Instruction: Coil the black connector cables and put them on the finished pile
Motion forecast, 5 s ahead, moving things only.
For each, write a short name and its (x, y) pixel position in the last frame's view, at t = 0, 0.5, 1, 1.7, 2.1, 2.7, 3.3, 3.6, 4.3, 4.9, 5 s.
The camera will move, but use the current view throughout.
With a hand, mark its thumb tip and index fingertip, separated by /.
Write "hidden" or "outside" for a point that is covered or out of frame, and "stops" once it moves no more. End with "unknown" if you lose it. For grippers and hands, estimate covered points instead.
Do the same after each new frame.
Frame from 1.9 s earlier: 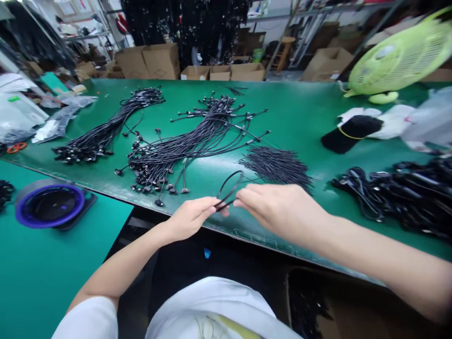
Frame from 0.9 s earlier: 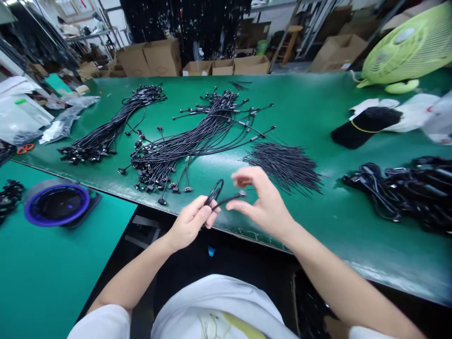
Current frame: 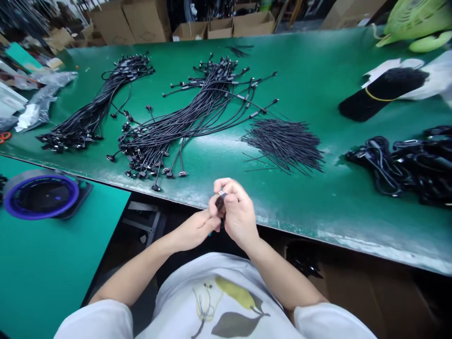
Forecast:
black connector cable: (220, 205) (225, 217) (223, 217) (223, 219) (218, 227) (205, 171) (208, 175) (215, 210) (239, 200) (233, 180) (233, 178)
left hand: (220, 213)/(218, 226) (227, 213)/(232, 231) (228, 213)/(221, 225) (233, 217)/(229, 225) (232, 219)/(230, 225) (208, 173)/(212, 179) (209, 176)/(218, 184) (223, 200)/(224, 210) (239, 203)/(233, 213) (234, 180)/(231, 195) (234, 178)/(231, 193)
right hand: (225, 189)/(220, 192) (227, 171)/(222, 183) (232, 213)/(234, 217) (237, 210)/(239, 215) (235, 209)/(238, 213) (215, 202)/(218, 185) (217, 207)/(207, 201) (228, 203)/(221, 194) (247, 199)/(253, 203) (292, 109)/(297, 115) (293, 108)/(298, 115)

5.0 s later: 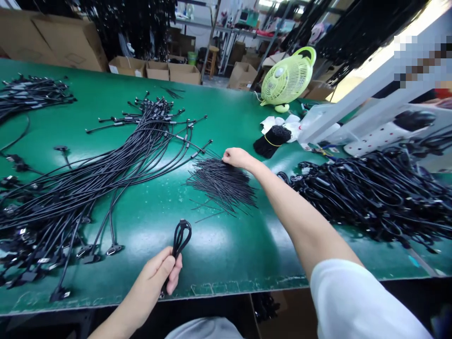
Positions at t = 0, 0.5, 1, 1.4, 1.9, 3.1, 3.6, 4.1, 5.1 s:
black connector cable: (178, 249) (175, 249) (173, 273) (167, 275) (146, 302) (158, 263) hidden hidden hidden
black twist tie: (218, 156) (168, 255) (163, 269) (157, 283) (148, 307) hidden hidden hidden hidden
left hand: (178, 254)/(179, 270) (172, 262)/(183, 241) (164, 289)/(176, 263) (165, 302)/(167, 257) (129, 337)/(161, 336) (179, 275)/(181, 250) (174, 285)/(178, 265) (76, 227)/(74, 204) (63, 224)/(40, 199)
right hand: (223, 153)/(227, 158) (184, 262)/(179, 265) (169, 320)/(159, 300) (167, 300)/(173, 293) (149, 293)/(160, 302) (168, 290)/(170, 271) unknown

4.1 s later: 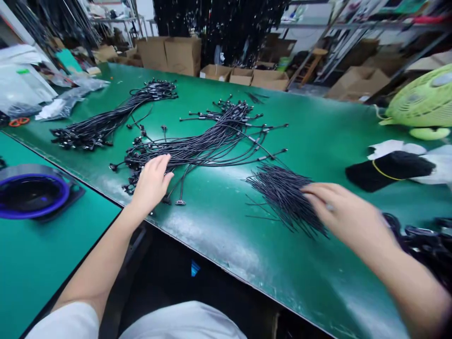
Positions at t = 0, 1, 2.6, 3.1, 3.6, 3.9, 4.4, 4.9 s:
black connector cable: hidden (206, 137) (218, 162) (259, 163) (229, 186) (227, 241) (177, 203) (219, 240)
left hand: (172, 173)/(173, 160) (167, 168)/(163, 148) (178, 187)/(180, 191) (159, 176)/(164, 174) (184, 205)/(201, 209) (211, 251)/(225, 263) (137, 193)/(150, 198) (214, 251)/(212, 259)
right hand: (288, 191)/(282, 190) (223, 125)/(214, 129) unknown

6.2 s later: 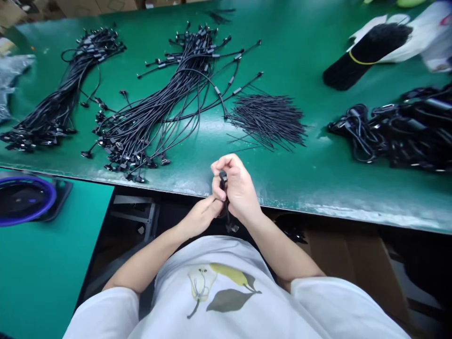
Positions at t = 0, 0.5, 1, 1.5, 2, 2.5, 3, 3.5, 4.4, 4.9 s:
black connector cable: (225, 196) (224, 193) (227, 189) (217, 195) (225, 178) (226, 177) (228, 184) (212, 167) (215, 201) (225, 190)
left hand: (223, 200)/(228, 208) (241, 205)/(232, 206) (227, 187)/(234, 199) (221, 191)/(215, 206) (219, 185)/(216, 197) (218, 182)/(221, 196) (219, 190)/(228, 202) (211, 167)/(215, 180) (222, 191)/(223, 205) (229, 181)/(225, 198)
right hand: (232, 164)/(220, 169) (220, 150)/(217, 158) (222, 140)/(221, 150) (226, 195)/(216, 197) (236, 180)/(232, 164) (244, 158)/(238, 174) (247, 155)/(236, 174) (224, 179)/(217, 163) (226, 193)/(221, 194) (233, 189)/(230, 181)

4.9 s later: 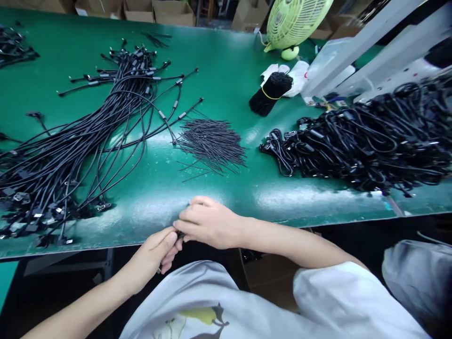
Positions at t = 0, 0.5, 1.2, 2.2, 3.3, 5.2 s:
black connector cable: (177, 239) (163, 200) (162, 208) (169, 245) (149, 211) hidden
black twist tie: hidden hidden (201, 172) hidden (154, 218) hidden
left hand: (179, 228)/(179, 247) (167, 204)/(170, 211) (164, 213)/(168, 220) (168, 246)/(167, 249) (153, 249)/(172, 257) unknown
right hand: (184, 239)/(181, 225) (167, 237)/(160, 231) (213, 171)/(210, 173) (173, 248)/(175, 233) (153, 217)/(165, 221) unknown

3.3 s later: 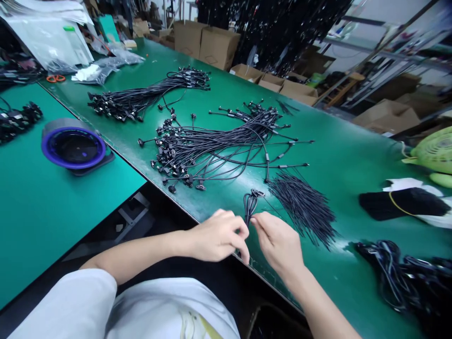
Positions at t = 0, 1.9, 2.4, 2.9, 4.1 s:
black connector cable: hidden hidden (265, 143) (266, 95) (392, 79)

